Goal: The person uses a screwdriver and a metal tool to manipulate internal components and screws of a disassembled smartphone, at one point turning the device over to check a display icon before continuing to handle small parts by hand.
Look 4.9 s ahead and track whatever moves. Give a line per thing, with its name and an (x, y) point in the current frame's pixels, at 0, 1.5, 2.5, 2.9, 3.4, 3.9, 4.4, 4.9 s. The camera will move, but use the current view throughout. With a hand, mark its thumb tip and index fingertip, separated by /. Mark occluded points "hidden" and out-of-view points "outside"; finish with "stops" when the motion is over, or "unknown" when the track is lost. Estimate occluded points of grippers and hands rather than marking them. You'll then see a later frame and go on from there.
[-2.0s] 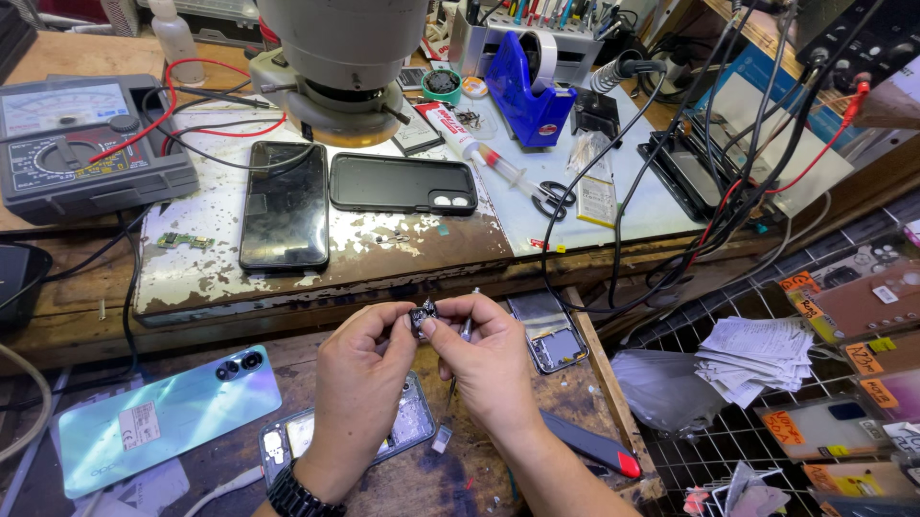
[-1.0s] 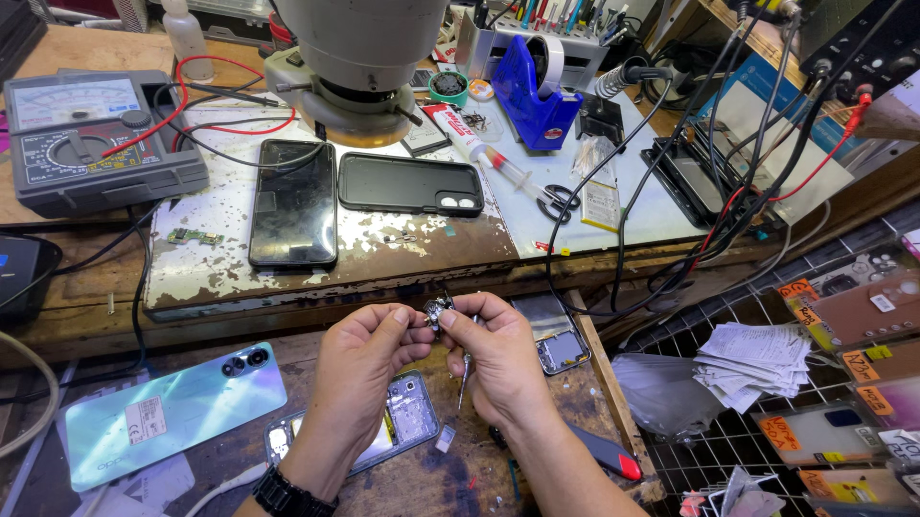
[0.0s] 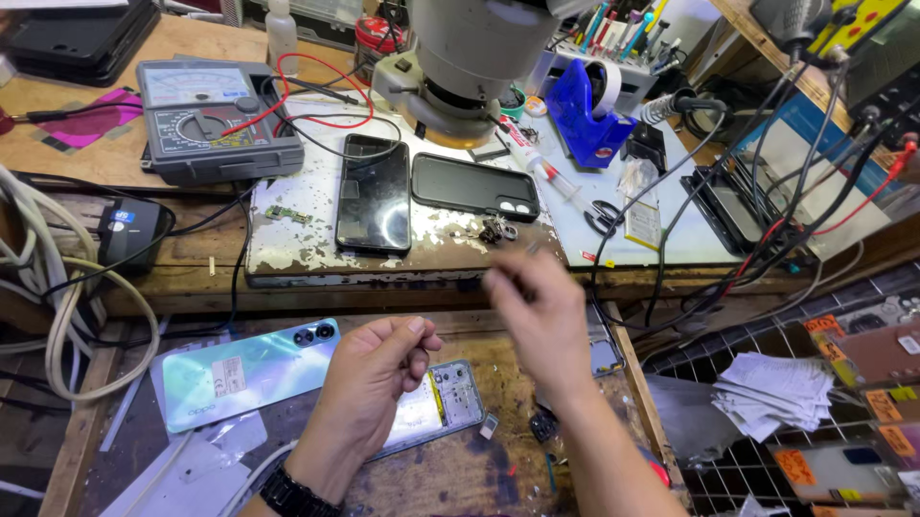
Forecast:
silver pointed metal tool: (533, 251) (525, 299) (545, 361) (542, 361) (542, 358) (515, 366) (509, 371) hidden
left hand: (413, 325)/(426, 335) (445, 332)/(450, 341) (454, 372)/(463, 386) (454, 372)/(463, 388) (466, 387)/(463, 388) (466, 401)/(475, 384) (450, 411)/(468, 390) (440, 446)/(440, 360)
right hand: (492, 280)/(495, 262) (487, 330)/(479, 300) (539, 353)/(572, 326) (533, 359)/(568, 330) (528, 361)/(567, 314) (495, 378)/(516, 335) (488, 383)/(504, 349) (486, 380)/(514, 379)

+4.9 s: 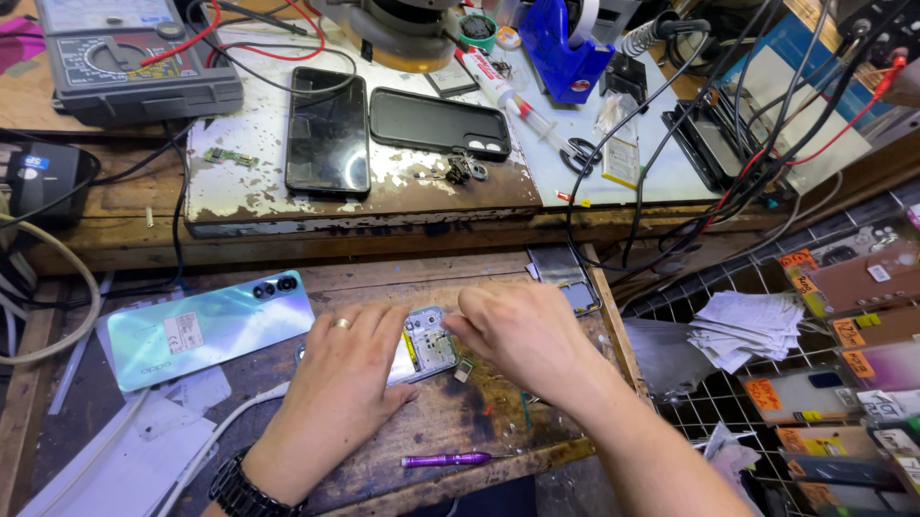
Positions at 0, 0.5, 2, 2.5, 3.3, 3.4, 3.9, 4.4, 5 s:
silver pointed metal tool: hidden hidden (494, 322) (486, 323) (519, 357) stops
blue smartphone with back removed: (388, 353) (386, 357) (376, 373) (348, 335) (345, 335) (348, 334) (351, 340) (352, 344) (344, 343)
white charging cable: (239, 411) (239, 411) hidden (313, 497) (313, 496) (316, 495) (318, 511) outside (310, 512)
left hand: (409, 395)/(404, 308) (405, 400)/(393, 333) (387, 406)/(382, 325) (307, 320)/(381, 303) (293, 309)/(379, 319) (295, 310)/(381, 320) (294, 321)/(383, 326) (298, 326)/(381, 326) (327, 339)/(356, 317)
right hand: (451, 326)/(481, 324) (439, 327)/(464, 325) (498, 321)/(508, 308) (491, 314)/(500, 301) (403, 320)/(400, 318) (404, 321)/(401, 320) (411, 320)/(401, 321) (410, 326)/(403, 324) (519, 291)/(512, 284)

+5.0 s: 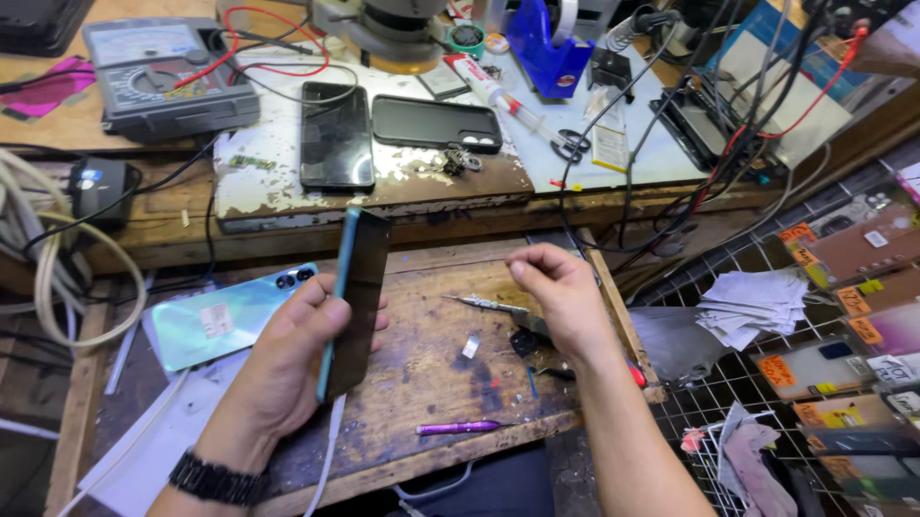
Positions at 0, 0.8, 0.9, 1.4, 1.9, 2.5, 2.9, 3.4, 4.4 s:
blue smartphone with back removed: (355, 304) (393, 340) (393, 340) (397, 331) (376, 316) (367, 308) stops
small SIM card tray: (470, 348) (470, 348) (473, 348) (479, 341) (433, 286) (415, 279) hidden hidden (428, 281)
white charging cable: (331, 448) (280, 429) (280, 429) hidden hidden hidden hidden hidden hidden
left hand: (340, 300)/(365, 287) (410, 378)/(384, 330) (410, 376)/(386, 327) (405, 364)/(387, 359) (377, 329)/(364, 316) (369, 314)/(347, 318) (370, 316)/(346, 319) (370, 314)/(349, 313) (372, 318)/(356, 311)
right hand: (513, 266)/(508, 261) (489, 334)/(496, 321) (475, 358)/(483, 336) (476, 346)/(481, 330) (436, 290)/(436, 276) (423, 281)/(421, 269) (420, 287)/(418, 275) (423, 287)/(418, 277) (441, 291)/(434, 275)

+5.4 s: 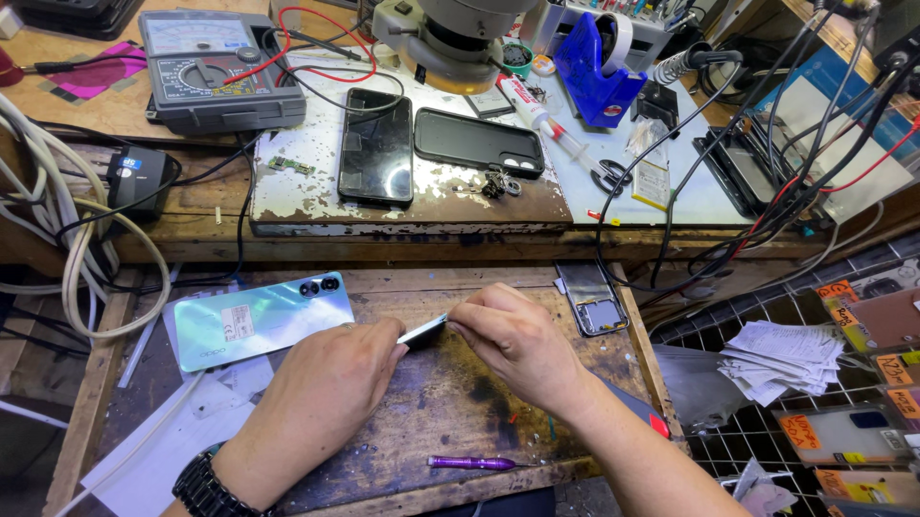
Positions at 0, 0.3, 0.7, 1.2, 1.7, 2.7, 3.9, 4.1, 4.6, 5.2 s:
blue smartphone with back removed: (398, 342) (398, 343) (399, 345) (404, 350) (414, 355) (413, 350) (398, 340) (403, 348) (418, 347) (409, 348)
small SIM card tray: (447, 319) (447, 319) (448, 321) hidden hidden hidden hidden hidden (485, 323) hidden
left hand: (405, 351)/(384, 350) (405, 353)/(384, 350) (404, 356)/(382, 357) (406, 362)/(389, 361) (392, 392)/(403, 367) (387, 380)/(405, 351) (397, 351)/(382, 346) (403, 360)/(383, 353) (408, 372)/(401, 360) (406, 370)/(393, 359)
right hand: (453, 332)/(454, 317) (454, 330)/(454, 316) (456, 327)/(455, 314) (465, 343)/(448, 321) (469, 352)/(464, 343) (467, 343)/(464, 328) (459, 328)/(457, 317) (463, 329)/(464, 319) (490, 329)/(489, 308) (466, 339)/(466, 329)

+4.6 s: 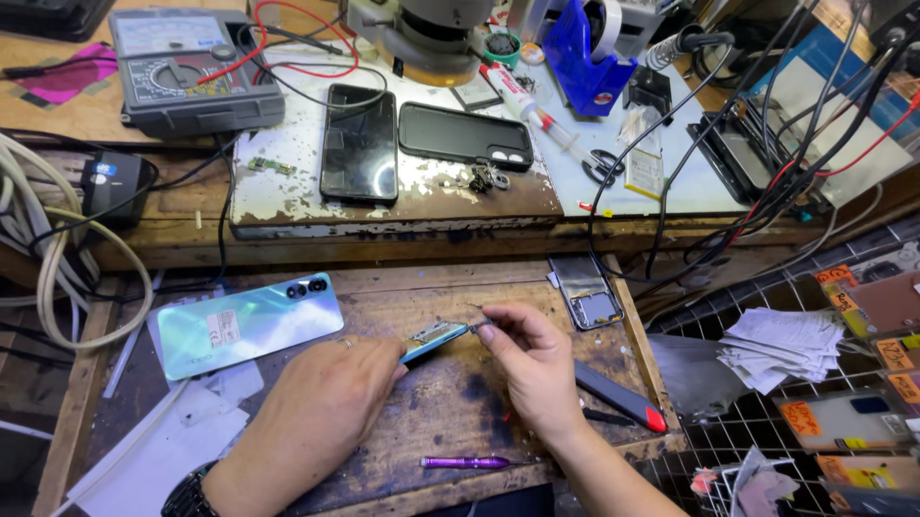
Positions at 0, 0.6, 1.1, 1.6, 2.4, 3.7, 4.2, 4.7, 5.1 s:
blue smartphone with back removed: (410, 352) (401, 352) (395, 351) (407, 355) (418, 358) (419, 355) (424, 355) (431, 353) (418, 401)
small SIM card tray: (479, 325) hidden hidden (477, 310) (482, 339) (473, 316) (478, 316) (482, 313) (491, 305)
left hand: (400, 377)/(392, 365) (398, 375)/(385, 364) (396, 365)/(381, 357) (399, 385)/(388, 375) (434, 398)/(408, 351) (461, 389)/(378, 303) (465, 389)/(383, 304) (471, 389)/(390, 303) (452, 394)/(454, 370)
right hand: (484, 331)/(483, 309) (459, 342)/(458, 332) (459, 343)/(451, 333) (489, 322)/(492, 310) (489, 343)/(498, 343) (476, 322)/(484, 326) (480, 321)/(485, 323) (486, 316)/(492, 320) (497, 311)/(506, 300)

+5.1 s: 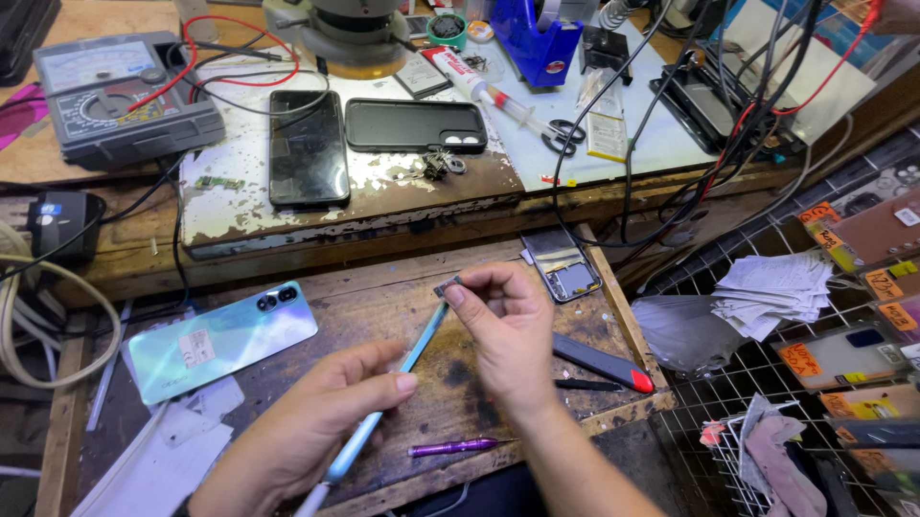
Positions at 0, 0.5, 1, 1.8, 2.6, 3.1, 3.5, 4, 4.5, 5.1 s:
blue smartphone with back removed: (387, 391) (372, 450) (383, 462) (398, 469) (392, 470) (383, 476) (399, 475) (393, 467) (389, 462) (393, 408)
small SIM card tray: (447, 286) (434, 358) (442, 377) hidden hidden hidden (480, 371) (493, 400) (489, 412) (464, 370)
left hand: (417, 379)/(424, 356) (374, 411)/(414, 442) (385, 438)/(420, 467) (400, 478)/(420, 487) (392, 465)/(402, 494) (395, 474)/(430, 470) (402, 507)/(422, 447) (405, 514)/(417, 424) (391, 515)/(401, 422) (424, 457)/(365, 355)
right hand: (454, 291)/(462, 278) (447, 362)/(444, 351) (455, 386)/(457, 375) (465, 420)/(464, 410) (464, 427)/(456, 418) (459, 425)/(453, 413) (492, 375)/(497, 360) (504, 419)/(506, 411) (495, 427)/(498, 418) (475, 375)/(482, 369)

